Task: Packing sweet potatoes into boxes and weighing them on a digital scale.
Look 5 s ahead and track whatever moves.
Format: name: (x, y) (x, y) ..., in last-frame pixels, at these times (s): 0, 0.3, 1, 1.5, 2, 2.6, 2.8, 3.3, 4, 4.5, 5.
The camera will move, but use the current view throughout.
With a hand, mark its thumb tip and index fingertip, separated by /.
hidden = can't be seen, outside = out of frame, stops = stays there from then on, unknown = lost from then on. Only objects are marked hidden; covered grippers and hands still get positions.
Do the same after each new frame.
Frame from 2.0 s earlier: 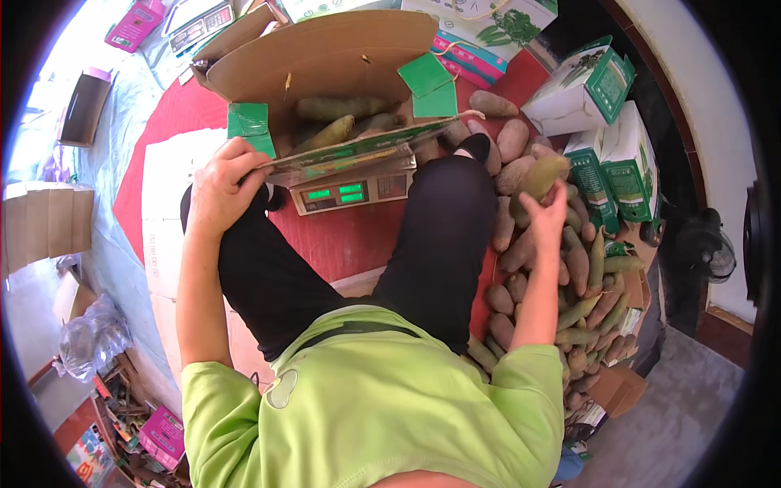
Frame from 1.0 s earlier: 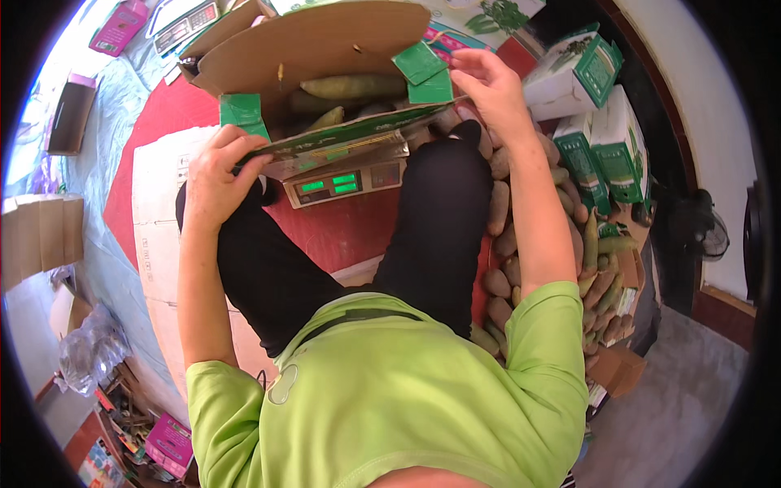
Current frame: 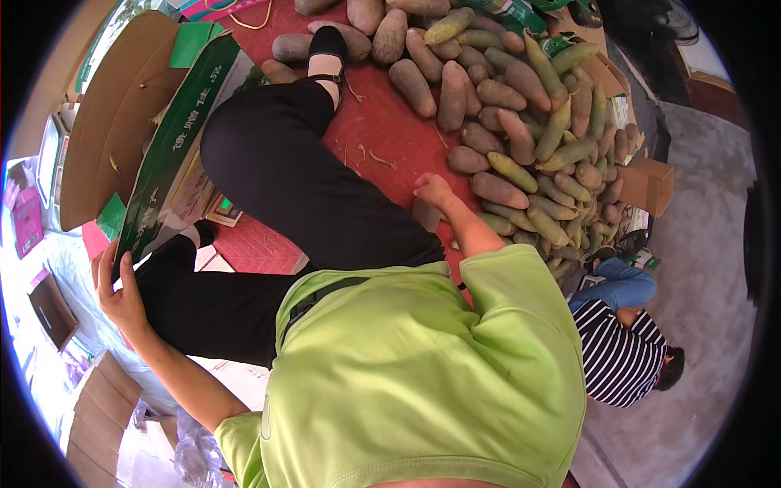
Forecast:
tapered brown sweet potato: (427, 212) (425, 213) (421, 192) (417, 175) (390, 138) (388, 117) stops
long green sweet potato: (553, 131) (553, 131) (553, 131) (553, 131) (553, 131) (553, 131) (553, 131) (553, 131) (556, 122) (549, 125) (528, 99)
right hand: (414, 194)/(419, 186) (423, 203)/(435, 183) (418, 199)/(434, 186) (417, 182)/(436, 150) (399, 139)/(420, 109) (474, 172)/(482, 158) (477, 168)/(481, 154) (492, 167)/(494, 157) (538, 141)/(562, 142) (527, 139)/(535, 144) (516, 105)/(511, 109)

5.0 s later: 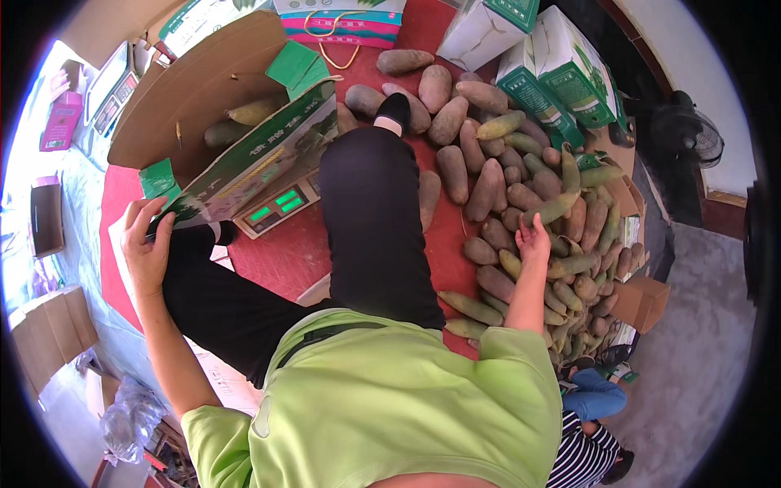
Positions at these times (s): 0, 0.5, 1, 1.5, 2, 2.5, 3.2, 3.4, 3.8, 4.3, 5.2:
green and white cardboard box: (232, 128) (232, 128) (232, 128) (232, 128) (232, 128) (232, 128) (232, 128) (224, 133) (226, 133) (227, 129) (91, 226)
long green sweet potato: (550, 209) (435, 47) (238, 146) stops
short brown sweet potato: (480, 251) (480, 251) (480, 251) (480, 251) (480, 251) (454, 203) (352, 56) (273, 140) stops
left hand: (165, 215)/(162, 199) (170, 218)/(164, 204) (166, 220)/(157, 207) (172, 207)/(163, 193) (171, 210)/(163, 193) (169, 214)/(159, 198) (137, 193)/(138, 191) (146, 188)/(158, 187) (157, 196)/(166, 194) (157, 191)/(170, 187) (88, 302)/(94, 285)
right hand: (538, 213)/(533, 215) (451, 117)/(456, 79) (316, 66)/(314, 27) (451, 195)/(451, 189) (444, 233)/(443, 230) (433, 219)/(434, 215) (355, 49)/(354, 43) (336, 71)/(334, 62) (327, 74)/(328, 70) (315, 72)/(321, 68) (102, 130)/(121, 108)

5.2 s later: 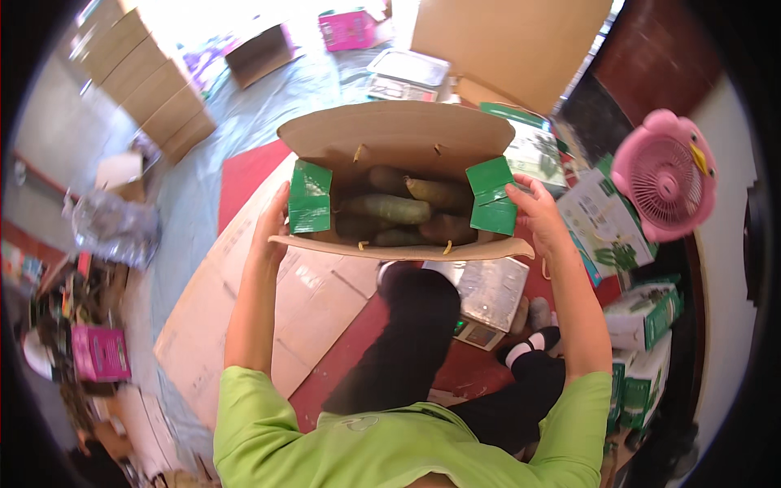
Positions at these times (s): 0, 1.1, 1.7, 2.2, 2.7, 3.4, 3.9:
green and white cardboard box: (400, 189) (283, 348) stops
left hand: (282, 188)/(296, 185) (194, 343)/(206, 343) (206, 243)/(204, 230) (460, 279)/(468, 258) (451, 265)/(456, 245) (447, 266)/(456, 245) (450, 260)/(463, 245)
right hand: (506, 185)/(506, 178) (373, 266)/(370, 252) (587, 328)/(588, 323) (520, 398)/(518, 398) (505, 424)/(506, 424) (546, 388)/(550, 385) (614, 447)/(630, 446)

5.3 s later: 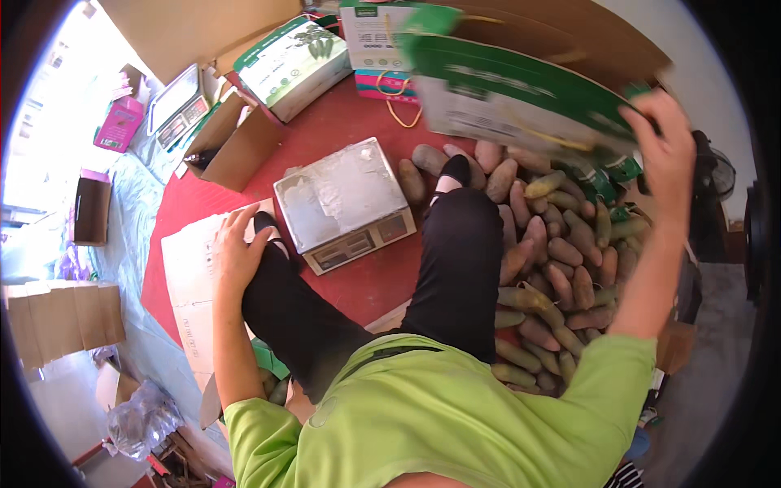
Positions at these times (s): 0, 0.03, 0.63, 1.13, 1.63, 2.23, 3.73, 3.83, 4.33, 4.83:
green and white cardboard box: (531, 88) (508, 74) (331, 176) (339, 173) stops
left hand: (270, 228)/(259, 204) (267, 229)/(257, 204) (269, 228)/(258, 184) (259, 225)/(256, 217) (256, 223)/(255, 212) (269, 225)/(268, 217) (264, 222)/(266, 213) (268, 220)/(267, 212) (259, 220)/(259, 211) (259, 222)/(259, 213)
right hand: (641, 121)/(652, 123) (612, 95)/(624, 96) (383, 170)/(391, 162) (544, 239)/(547, 236) (541, 311)/(546, 315) (542, 297)/(544, 304) (448, 129)/(446, 122) (509, 151)/(509, 150) (516, 312)/(515, 313) (542, 312)/(550, 298)

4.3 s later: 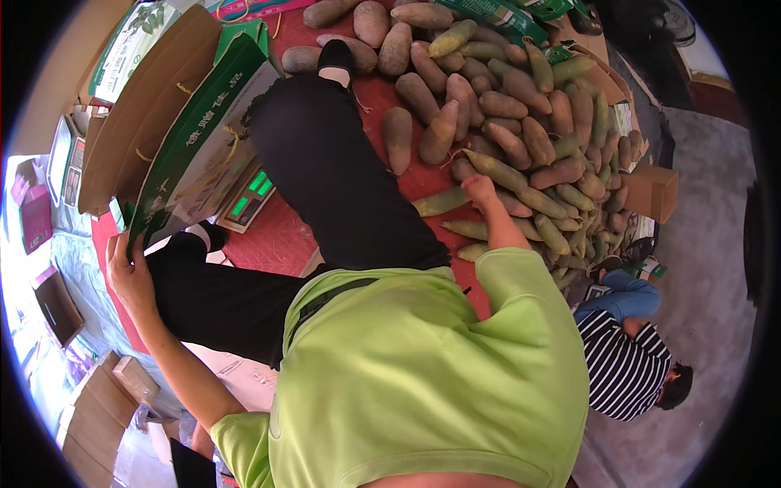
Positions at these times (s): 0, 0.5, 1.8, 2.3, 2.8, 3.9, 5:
green sweet potato with long root: (495, 171) (485, 166) outside (167, 110) hidden hidden hidden
reddish sweet potato: (439, 133) (439, 133) (439, 133) (439, 133) (439, 133) (440, 135) (429, 148)
right hand: (464, 184)/(464, 185) (494, 176)/(498, 158) (259, 1)/outside (200, 84)/(181, 59) (354, 28)/(352, 12) (449, 118)/(463, 93) (434, 147)/(444, 127)

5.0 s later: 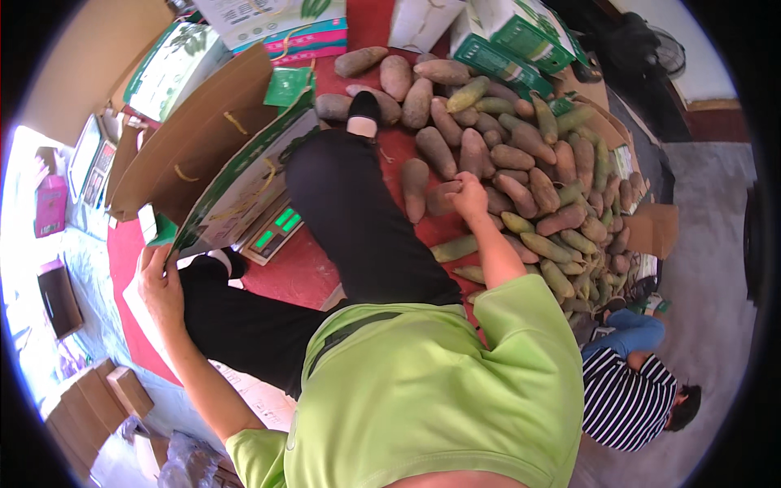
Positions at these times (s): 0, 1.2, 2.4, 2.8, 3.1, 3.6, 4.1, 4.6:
reddish sweet potato: (444, 198) (206, 175) hidden hidden hidden hidden hidden hidden
slender green sweet potato: (455, 249) (455, 249) (457, 247) (454, 247) (450, 241) (443, 167) (262, 11) hidden
right hand: (449, 196)/(458, 178) (207, 122)/(212, 92) (434, 257)/(428, 250) (430, 255)/(426, 251) (431, 243)/(427, 236) (441, 169)/(456, 149) (222, 60)/(251, 18) (231, 111)/(238, 82)

